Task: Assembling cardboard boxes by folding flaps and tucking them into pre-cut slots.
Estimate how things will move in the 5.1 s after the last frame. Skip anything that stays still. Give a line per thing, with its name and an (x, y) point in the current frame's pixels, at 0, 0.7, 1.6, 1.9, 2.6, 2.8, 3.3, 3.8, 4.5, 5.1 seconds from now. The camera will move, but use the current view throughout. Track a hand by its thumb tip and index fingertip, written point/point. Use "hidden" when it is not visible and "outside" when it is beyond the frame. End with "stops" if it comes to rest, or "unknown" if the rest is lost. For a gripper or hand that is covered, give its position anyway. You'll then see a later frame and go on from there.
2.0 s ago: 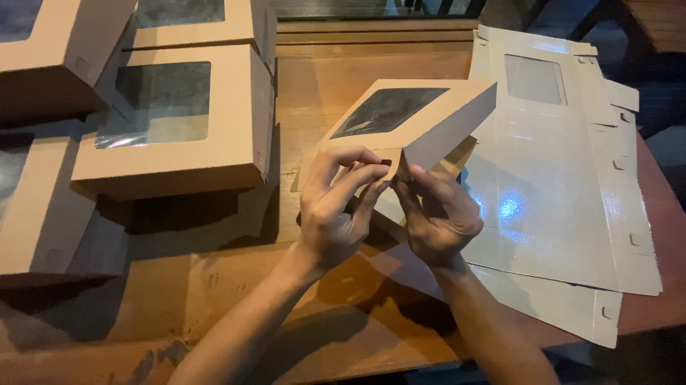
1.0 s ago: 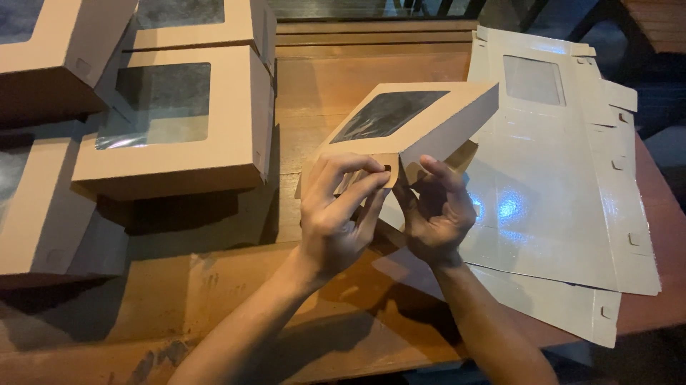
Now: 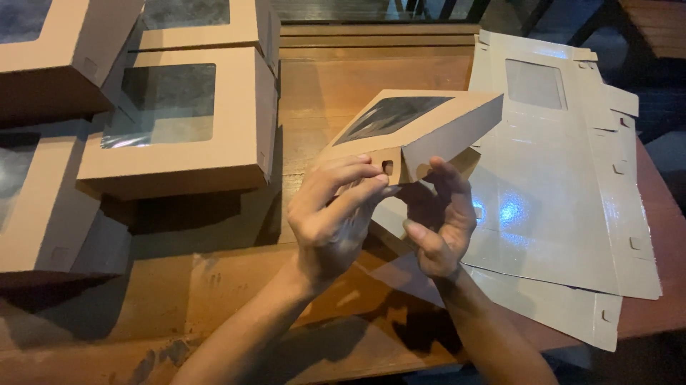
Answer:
brown cardboard box with window lid: (405, 155) (402, 160) (367, 197) (362, 191) (359, 191) (363, 196) (370, 200) (372, 197) (376, 138) (371, 148)
left hand: (391, 184)/(389, 180) (390, 177)/(379, 182) (245, 122)/(242, 139) (254, 131)/(243, 130) (263, 173)/(283, 136) (270, 223)/(297, 163) (338, 270)/(306, 220) (342, 216)/(317, 171) (331, 150)/(328, 153) (348, 179)/(330, 167)
right hand: (402, 228)/(433, 162) (437, 273)/(419, 178) (399, 201)/(437, 212) (413, 172)/(421, 191) (442, 204)/(425, 152) (460, 176)/(432, 149) (430, 175)/(438, 145) (425, 193)/(439, 146) (445, 161)/(443, 143) (418, 185)/(430, 169)

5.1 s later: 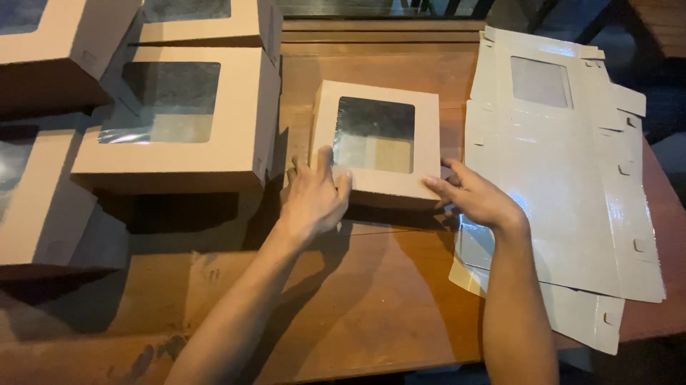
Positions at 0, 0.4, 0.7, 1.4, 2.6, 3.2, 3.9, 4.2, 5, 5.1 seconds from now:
brown cardboard box with window lid: (375, 144) (388, 129) (442, 84) (339, 49) (180, 79) (131, 64) outside outside outside outside
left hand: (351, 175)/(334, 163) (358, 169)/(329, 151) (377, 167)/(320, 122) (223, 100)/(186, 57) (185, 157)/(137, 103) (80, 147)/(61, 91) unknown
right hand: (422, 182)/(435, 166) (442, 176)/(433, 156) (481, 170)/(481, 128) (443, 163)/(433, 123) (397, 184)/(418, 126) (397, 188)/(418, 126) (395, 190)/(420, 129) (397, 189)/(417, 129) (399, 191)/(413, 135) (400, 190)/(414, 135)

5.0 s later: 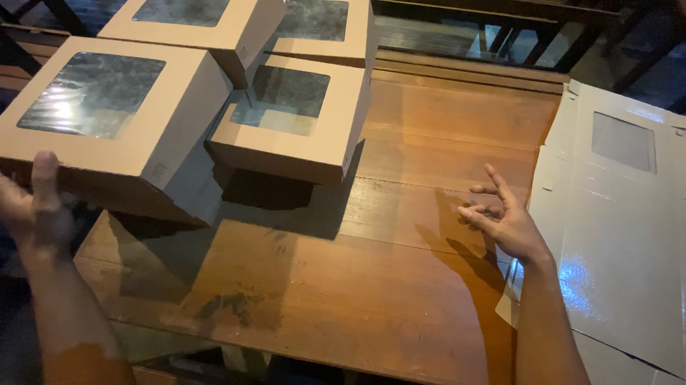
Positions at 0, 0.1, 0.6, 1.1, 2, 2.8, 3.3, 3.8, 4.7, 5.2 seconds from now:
brown cardboard box with window lid: (109, 118) (109, 119) (224, 95) stops
flat cardboard box blank with window: (620, 235) (620, 235) (620, 235) (620, 235) (636, 230) (534, 216) (505, 210) (510, 217) (527, 248) (557, 264)
flat cardboard box blank with window: hidden hidden hidden hidden (644, 218) (644, 218) (644, 218) (644, 218) (633, 228) (662, 247)
left hand: (49, 156)/(12, 138) (21, 164)/(33, 128) (20, 157)/(23, 128) (60, 186)/(64, 163) (397, 244)/(397, 235) (381, 217)/(400, 208) (442, 218)/(419, 201) (444, 224)/(446, 216) (435, 226)/(445, 209) (408, 272)/(415, 236)
right hand: (464, 213)/(486, 166) (465, 213)/(487, 166) (467, 213)/(489, 166) (521, 201)/(559, 177) (566, 216)/(566, 222) (480, 210)/(484, 207) (475, 227)/(473, 203) (591, 222)/(599, 212) (604, 204)/(635, 217) (615, 205)/(649, 226)

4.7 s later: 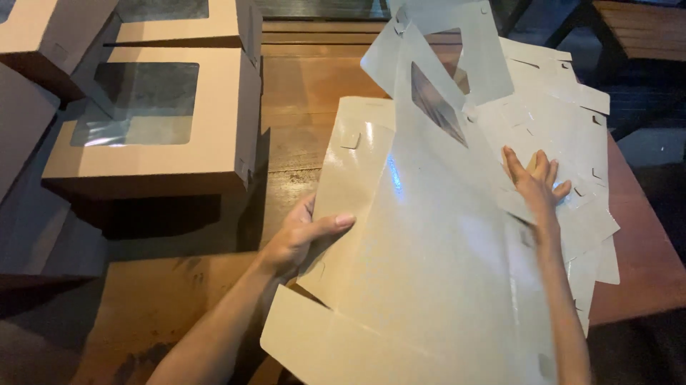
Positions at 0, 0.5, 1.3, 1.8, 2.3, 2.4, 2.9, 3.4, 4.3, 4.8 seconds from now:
flat cardboard box blank with window: (434, 235) (456, 262) (403, 237) (414, 223) (424, 231) (422, 229) (424, 234) (431, 233) (428, 230) (418, 231)
flat cardboard box blank with window: (531, 176) (557, 183) (539, 201) (494, 161) stops
left hand: (350, 220)/(360, 196) (322, 289)/(326, 242) (316, 240)/(327, 215) (323, 238)/(334, 204) (315, 269)/(333, 235) (318, 270)/(338, 239) (378, 209)/(365, 165) (421, 124)/(421, 113) (414, 126)/(421, 97) (420, 100)/(436, 51)
right hand: (507, 149)/(534, 154) (516, 147)/(545, 159) (497, 138)/(511, 127) (526, 47)/(524, 14) (502, 13)/(513, 37) (504, 5)/(507, 19) (492, 26)/(495, 22) (476, 20)/(481, 21) (464, 50)/outside (470, 72)/outside

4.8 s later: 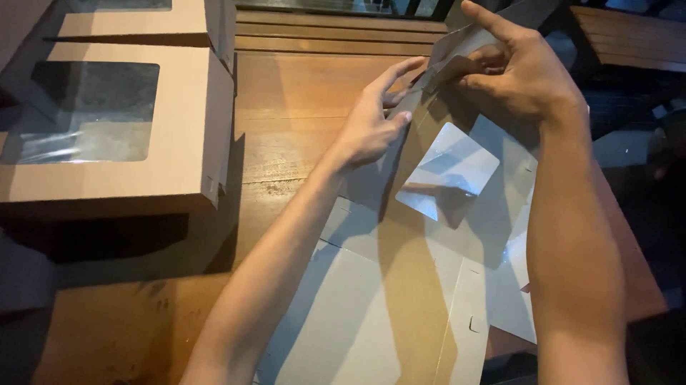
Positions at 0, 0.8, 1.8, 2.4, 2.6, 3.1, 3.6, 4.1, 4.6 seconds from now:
flat cardboard box blank with window: (405, 255) (372, 243) (356, 238) (355, 230) (356, 229) (357, 227) (367, 204) (361, 203) (357, 196)
flat cardboard box blank with window: (480, 173) (480, 173) (480, 173) (516, 174) (505, 181) (510, 173) stops
left hand: (407, 112)/(426, 61) (332, 144)/(321, 123) (285, 142)/(263, 123) (282, 134)/(260, 115) (286, 136)/(261, 114) (278, 130)/(262, 108) (328, 176)/(311, 129) (355, 372)/(366, 290) (334, 356)/(339, 253)
right hand: (461, 85)/(466, 2) (483, 99)/(503, 64) (502, 171)/(552, 161) (624, 182)/(635, 191) (585, 203)/(614, 215) (425, 190)/(437, 156) (445, 150)/(450, 162) (449, 160)/(464, 134) (441, 185)/(450, 164)

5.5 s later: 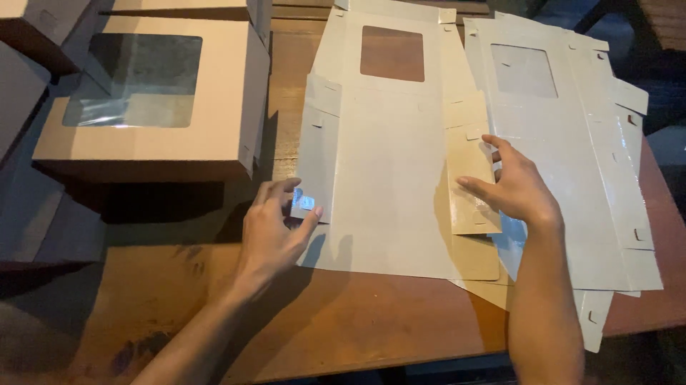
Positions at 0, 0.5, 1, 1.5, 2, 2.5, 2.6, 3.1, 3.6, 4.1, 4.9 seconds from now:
flat cardboard box blank with window: (391, 144) (377, 145) stops
left hand: (318, 208)/(295, 180) (340, 233)/(338, 201) (347, 205)/(342, 197) (357, 183)/(341, 170) (357, 183)/(342, 157) (360, 180)/(339, 148) (362, 180)/(338, 150) (364, 176)/(335, 151) (357, 188)/(334, 172) (370, 257)/(326, 216) (304, 213)/(279, 215)
right hand: (468, 182)/(490, 136) (434, 188)/(446, 136) (393, 192)/(399, 170) (393, 184)/(414, 150) (390, 186)/(414, 146) (383, 187)/(412, 137) (381, 184)/(411, 138) (377, 177)/(411, 135) (380, 170)/(411, 134) (381, 169)/(414, 132) (460, 167)/(469, 155)

